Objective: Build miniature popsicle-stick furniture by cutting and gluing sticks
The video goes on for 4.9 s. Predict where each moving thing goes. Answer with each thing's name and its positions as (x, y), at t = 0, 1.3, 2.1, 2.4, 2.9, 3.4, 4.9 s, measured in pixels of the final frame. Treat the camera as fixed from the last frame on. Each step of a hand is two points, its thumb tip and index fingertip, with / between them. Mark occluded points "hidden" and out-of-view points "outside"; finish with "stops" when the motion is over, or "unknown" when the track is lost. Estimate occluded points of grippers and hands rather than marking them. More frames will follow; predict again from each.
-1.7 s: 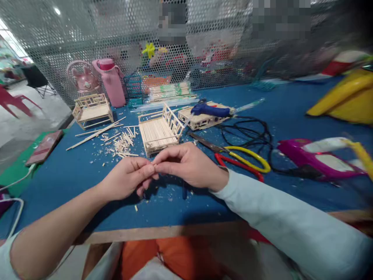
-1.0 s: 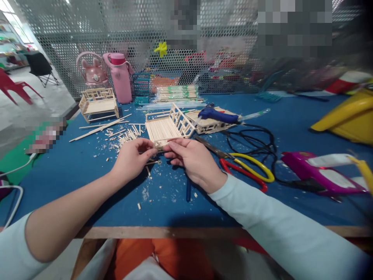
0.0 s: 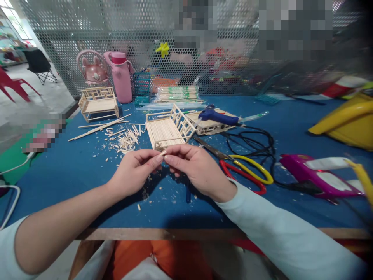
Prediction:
unfinished miniature stick bench: (168, 130) (168, 130) (168, 130) (166, 128) (166, 128) (167, 133) (161, 142)
short wooden stick piece: (163, 153) (161, 146) (161, 146) (161, 146) hidden hidden (151, 144)
left hand: (176, 159)/(180, 166) (170, 151)/(168, 152) (169, 151)/(169, 152) (170, 151)/(169, 152) (167, 146)/(166, 145) (166, 144)/(161, 145) (163, 146)/(159, 151)
right hand: (177, 158)/(174, 157) (176, 144)/(175, 147) (179, 148)/(176, 147) (177, 146)/(176, 146) (184, 146)/(190, 144) (201, 126)/(204, 106) (170, 135)/(173, 141)

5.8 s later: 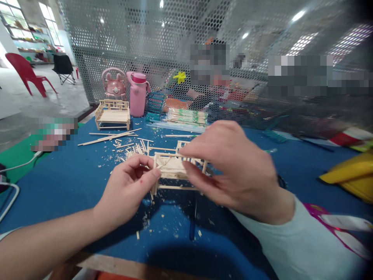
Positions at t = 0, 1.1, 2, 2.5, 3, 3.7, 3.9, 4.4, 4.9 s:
unfinished miniature stick bench: (175, 166) (182, 167) (181, 165) (182, 165) (179, 162) (179, 150) stops
short wooden stick piece: (163, 164) (171, 170) (175, 168) (175, 167) hidden hidden hidden (169, 180) hidden
left hand: (173, 170)/(169, 173) (181, 183)/(175, 184) (180, 184)/(176, 183) (181, 184)/(176, 184) (177, 174)/(172, 172) (170, 174)/(178, 164) (172, 186)/(184, 175) (177, 187)/(182, 179) (175, 183)/(178, 181)
right hand: (199, 161)/(193, 163) (192, 189)/(185, 178) (188, 172)/(188, 180) (190, 173)/(182, 181) (209, 169)/(209, 162) (194, 162)/(183, 154) (196, 172)/(189, 158) (181, 189)/(181, 178) (182, 185)/(181, 182)

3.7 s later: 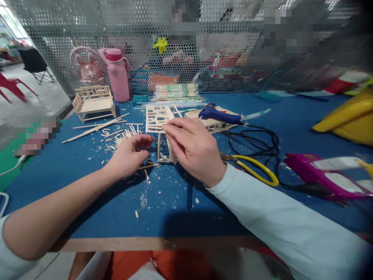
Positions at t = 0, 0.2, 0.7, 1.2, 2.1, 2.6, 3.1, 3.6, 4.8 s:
unfinished miniature stick bench: (165, 128) (165, 132) (170, 131) (170, 130) (170, 130) (171, 130) stops
left hand: (163, 156)/(169, 145) (166, 167)/(177, 154) (172, 167)/(176, 158) (170, 163)/(173, 161) (171, 162)/(175, 162) (172, 163)/(174, 153) (170, 164)/(171, 155) (173, 162)/(180, 159) (174, 162)/(179, 148)
right hand: (182, 138)/(171, 132) (185, 147)/(176, 134) (175, 167)/(175, 157) (177, 164)/(176, 162) (175, 163)/(176, 163) (180, 164)/(178, 160) (177, 162)/(177, 160) (180, 160)/(178, 160) (187, 164)/(182, 159)

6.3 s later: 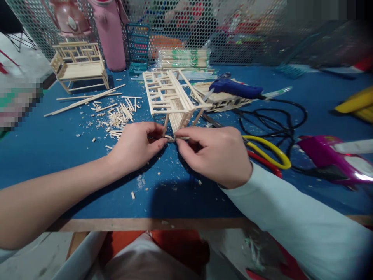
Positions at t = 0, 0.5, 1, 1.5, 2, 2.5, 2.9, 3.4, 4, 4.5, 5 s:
unfinished miniature stick bench: (175, 102) (174, 101) (172, 101) (186, 90) (199, 77) (158, 73) (155, 91) (150, 96) (160, 86) (168, 99) (166, 101)
left hand: (180, 144)/(179, 140) (178, 140)/(181, 141) (174, 143)/(175, 140) (171, 112)/(173, 116) (194, 111)/(199, 105) (164, 103)/(169, 101) (171, 114)/(174, 115) (172, 114)/(175, 114) (169, 110)/(173, 106) (172, 124)/(176, 119) (155, 129)/(161, 107)
right hand: (194, 140)/(188, 140) (184, 140)/(180, 140) (236, 107)/(219, 119) (202, 107)/(199, 120) (213, 102)/(195, 116) (193, 164)/(197, 172) (190, 91)/(180, 85) (176, 89)/(173, 96) (195, 75)/(177, 50) (235, 78)/(237, 87) (189, 140)/(181, 149)

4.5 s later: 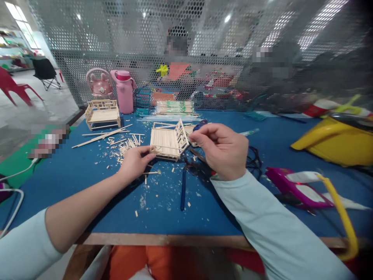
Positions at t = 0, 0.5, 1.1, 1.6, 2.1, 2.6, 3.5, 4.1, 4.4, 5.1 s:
pile of cut stick scraps: (129, 146) (129, 146) (129, 146) (129, 146) (129, 146) (131, 148) (124, 151) (124, 155) (124, 156) (127, 155)
left hand: (171, 156)/(174, 152) (158, 159)/(163, 143) (133, 157)/(137, 156) (129, 161)/(130, 162) (132, 165)/(129, 164) (146, 164)/(143, 163) (126, 161)/(131, 160) (134, 146)/(139, 146) (138, 151)/(141, 153) (145, 144)/(154, 140)
right hand: (205, 135)/(208, 139) (183, 169)/(177, 175) (171, 175)/(171, 176) (164, 173)/(169, 175) (164, 180)/(170, 183) (164, 182)/(171, 185) (165, 185)/(172, 188) (166, 186)/(173, 190) stops

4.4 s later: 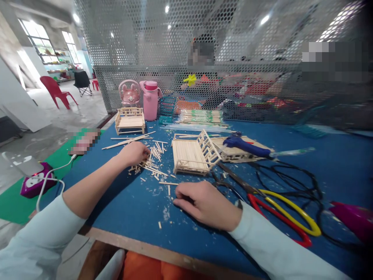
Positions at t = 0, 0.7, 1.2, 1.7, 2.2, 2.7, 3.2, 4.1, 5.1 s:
unfinished miniature stick bench: (193, 153) (193, 153) (193, 153) (193, 153) (193, 153) (193, 153) (193, 153) (194, 150) (202, 156)
short wooden stick piece: hidden hidden hidden hidden (159, 149) (184, 176) (185, 172) (187, 166) (191, 164)
left hand: (160, 158)/(162, 160) (167, 152)/(175, 149) (175, 151)/(177, 151) (166, 145)/(168, 146) (172, 146)/(173, 150) (198, 179)/(188, 179) (195, 178)/(198, 180) (193, 172)/(194, 165) (203, 174)/(204, 175)
right hand: (187, 200)/(194, 205) (186, 202)/(193, 206) (188, 201)/(195, 205) (188, 196)/(191, 200) (189, 188)/(207, 205) (196, 182)/(195, 182) (196, 181)/(196, 189) (208, 171)/(205, 174) (212, 169)/(206, 171)

